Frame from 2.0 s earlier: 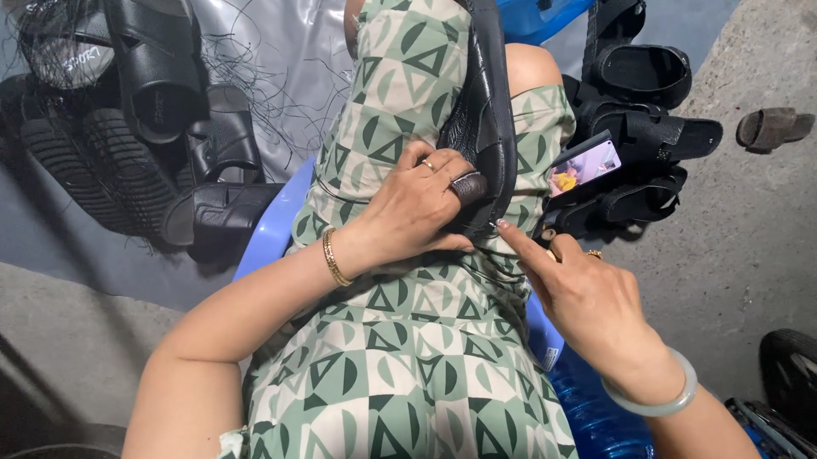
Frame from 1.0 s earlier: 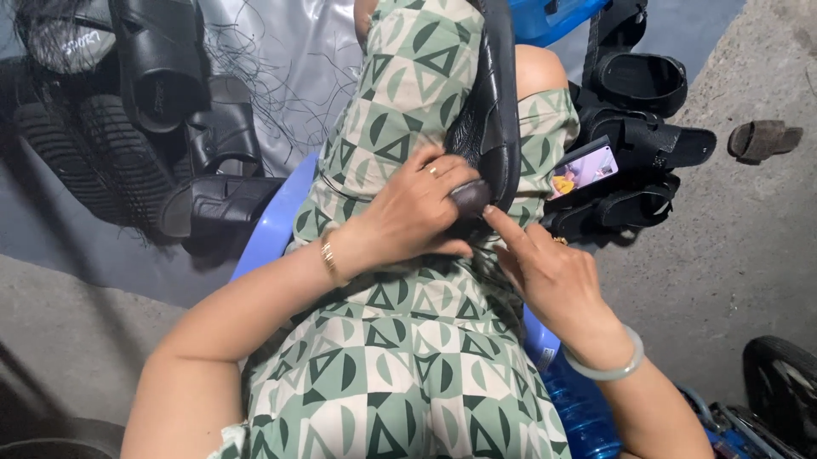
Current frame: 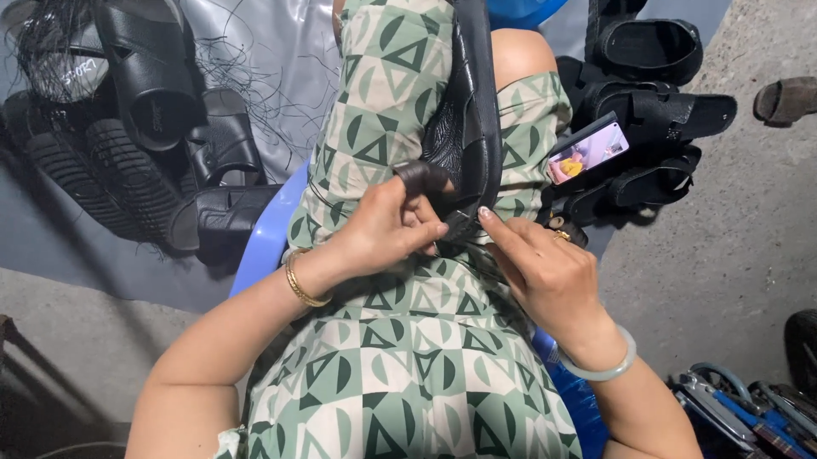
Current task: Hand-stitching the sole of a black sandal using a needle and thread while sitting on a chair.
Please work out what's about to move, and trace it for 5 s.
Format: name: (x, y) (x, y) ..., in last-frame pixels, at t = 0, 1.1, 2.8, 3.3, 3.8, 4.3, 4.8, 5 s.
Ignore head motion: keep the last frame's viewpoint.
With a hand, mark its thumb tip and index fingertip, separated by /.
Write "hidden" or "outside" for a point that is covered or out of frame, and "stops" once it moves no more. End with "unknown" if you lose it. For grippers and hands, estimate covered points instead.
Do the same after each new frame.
wooden-handled stitching awl: (508, 232) (524, 248) (644, 226) (567, 247) (582, 226) (538, 240) (538, 247) (531, 243)
black stitching thread: (447, 222) (489, 232) (433, 192) (421, 175) (382, 169) (344, 163) stops
left hand: (442, 228)/(450, 189) (490, 218)/(456, 201) (386, 186)/(406, 178) (306, 37)/(308, 70) (229, 128)/(228, 140) (462, 251)/(465, 159) (470, 248)/(477, 159) (470, 247)/(481, 159)
right hand: (496, 243)/(484, 216) (494, 239)/(501, 235) (631, 203)/(624, 184) (570, 218)/(566, 240) (574, 231)/(573, 198) (534, 257)/(498, 216) (554, 268)/(500, 216) (539, 257)/(498, 212)

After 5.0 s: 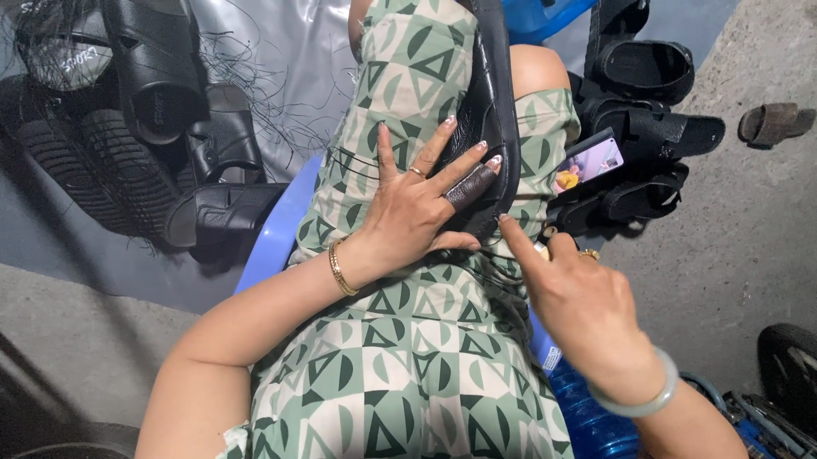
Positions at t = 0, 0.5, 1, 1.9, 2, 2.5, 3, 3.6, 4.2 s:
wooden-handled stitching awl: (540, 250) (522, 233) (528, 232) (524, 263) (524, 266) (522, 284) (552, 261) (586, 234) (620, 249)
black stitching thread: (357, 163) (357, 163) (448, 229) (528, 197) (509, 243) (417, 169) (407, 149) (513, 204) (520, 211)
left hand: (479, 252)/(495, 166) (481, 248)/(495, 164) (461, 271)/(467, 261) (468, 214)/(501, 196) (446, 188)/(474, 172) (450, 250)/(478, 244) (392, 204)/(363, 207) (363, 140)/(382, 161) (398, 118)/(412, 82)
right hand: (547, 264)/(509, 218) (519, 239)/(496, 201) (516, 246)/(508, 209) (572, 308)/(568, 278) (557, 302)/(544, 296) (534, 248)/(500, 244) (765, 236)/(801, 213) (578, 219)/(562, 242) (613, 218)/(592, 239)

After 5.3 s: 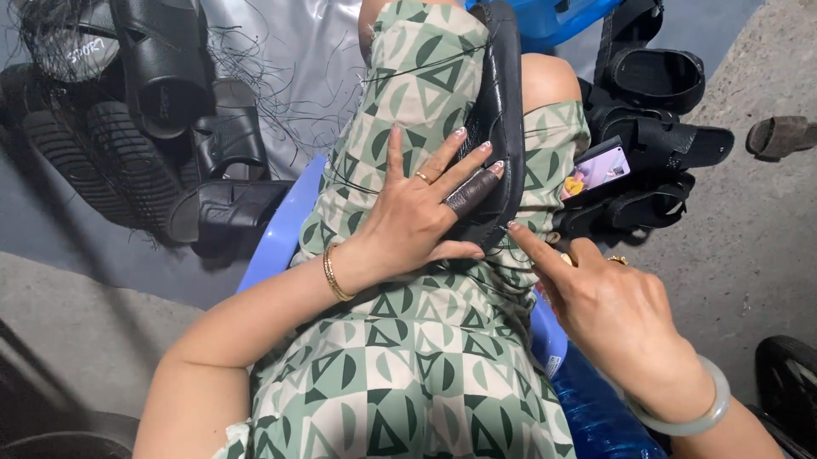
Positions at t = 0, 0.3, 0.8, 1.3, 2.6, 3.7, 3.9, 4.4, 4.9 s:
wooden-handled stitching awl: (557, 256) (549, 252) (546, 246) (531, 247) hidden hidden (562, 265) (642, 265) (685, 251)
black stitching thread: (415, 70) (415, 70) (415, 70) (415, 70) (435, 65) (426, 73) (433, 71) (440, 73) (440, 71)
left hand: (483, 259)/(496, 169) (484, 261)/(504, 174) (486, 260)/(502, 174) (467, 241)/(456, 233) (407, 142)/(401, 102) (423, 216)/(418, 215) (420, 148)/(432, 173) (342, 44)/(357, 73) (329, 126)/(331, 128)
right hand: (547, 276)/(519, 226) (551, 272)/(517, 225) (545, 253)/(518, 226) (524, 256)/(515, 225) (591, 294)/(566, 284) (765, 214)/(761, 195) (540, 250)/(544, 235) (624, 243)/(611, 273) (663, 221)/(645, 234)

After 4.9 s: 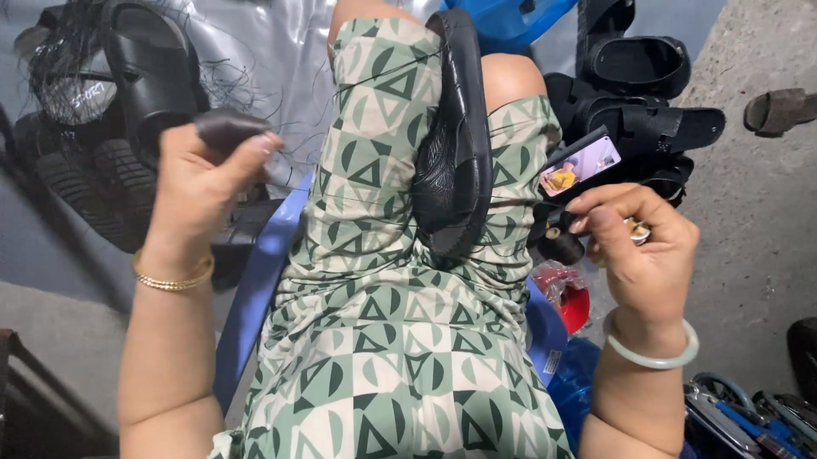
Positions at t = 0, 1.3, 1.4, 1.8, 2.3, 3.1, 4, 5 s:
wooden-handled stitching awl: (634, 232) (535, 242) (528, 241) (514, 246) (577, 232) (528, 232) (496, 228) (501, 228)
black stitching thread: (388, 84) (389, 87) (389, 84) (384, 130) (387, 96) (382, 103) (382, 103) (390, 103)
left hand: (284, 144)/(288, 146) (433, 244)/(417, 235) (441, 261)/(440, 252) (422, 253)/(418, 266) (432, 233)/(428, 206) (450, 298)/(448, 229) (457, 297)/(447, 253) (431, 233)/(438, 228)
right hand: (609, 204)/(598, 219) (562, 188)/(549, 207) (558, 186)/(545, 204) (538, 189)/(530, 207) (537, 225)/(550, 214) (552, 246)/(483, 212) (492, 239)/(487, 233) (495, 225)/(463, 211)

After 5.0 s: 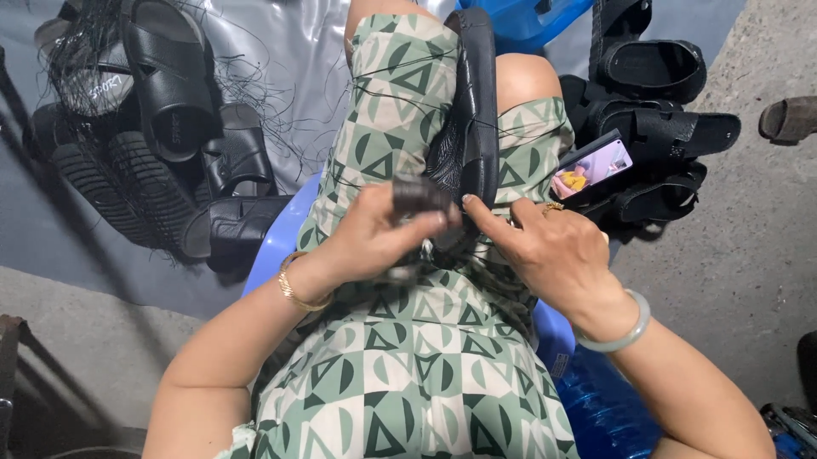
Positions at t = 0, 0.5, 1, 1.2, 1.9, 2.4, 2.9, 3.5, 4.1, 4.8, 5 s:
black slide sandal: (468, 130) (469, 130) (467, 132) (469, 132) (465, 138) (466, 133) (467, 129) (469, 128) (476, 136) (501, 108) (495, 101)
wooden-handled stitching awl: (513, 223) (512, 217) (559, 233) (613, 253) (580, 261) (555, 267) (575, 251) (601, 231) (518, 231) (532, 227) (508, 229)
black stitching thread: (406, 94) (405, 95) (402, 97) (405, 97) (408, 102) (404, 103) (401, 130) (451, 177) (379, 195) (448, 147) (473, 130)
left hand: (444, 225)/(451, 220) (450, 230)/(450, 227) (466, 219)/(482, 187) (468, 215)/(485, 184) (439, 240)/(418, 234) (472, 247)/(473, 235) (432, 206)/(412, 200) (330, 95)/(323, 131) (301, 119)/(297, 114) (468, 173)/(464, 144) (482, 200)/(474, 163)
right hand: (507, 219)/(475, 205) (517, 225)/(488, 211) (576, 245)/(510, 200) (625, 274)/(564, 218) (489, 251)/(511, 229) (528, 257)/(522, 213) unknown

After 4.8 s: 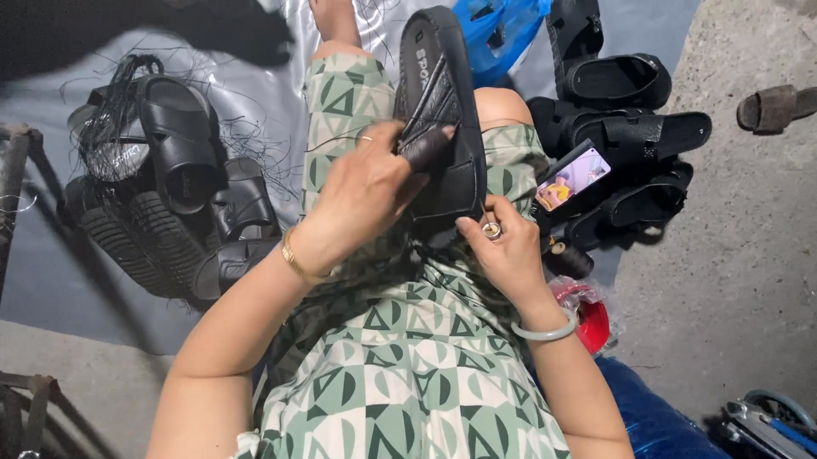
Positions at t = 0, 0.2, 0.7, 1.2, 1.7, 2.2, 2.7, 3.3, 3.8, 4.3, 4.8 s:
black slide sandal: (442, 128) (435, 122) (417, 125) (414, 142) (412, 146) (419, 145) (420, 146) (410, 146) (417, 152) (413, 157) (419, 155)
wooden-handled stitching awl: (490, 229) (469, 234) (472, 230) (495, 267) (492, 232) (489, 233) (472, 229) (473, 227) (464, 219) (466, 220) (506, 238)
black stitching thread: (396, 164) (413, 146) (462, 96) (402, 163) (362, 209) (361, 228) (361, 228) (414, 226) (424, 221) (428, 223) (459, 214)
left hand: (418, 185)/(411, 161) (433, 208)/(421, 176) (429, 223)/(412, 199) (415, 223)/(386, 233) (334, 237)/(322, 247) (437, 297)/(413, 259) (448, 301)/(421, 271) (389, 234)/(382, 236) (406, 246)/(401, 211) (413, 236)/(412, 211) (433, 224)/(422, 206)
right hand: (462, 221)/(472, 213) (446, 229)/(459, 218) (439, 229)/(450, 209) (452, 263)/(452, 251) (491, 246)/(457, 214) (507, 244)/(453, 211) (465, 239)/(452, 217) (463, 239)/(444, 206) (466, 231)/(449, 214) (465, 224)/(454, 212) (541, 245)/(459, 211)

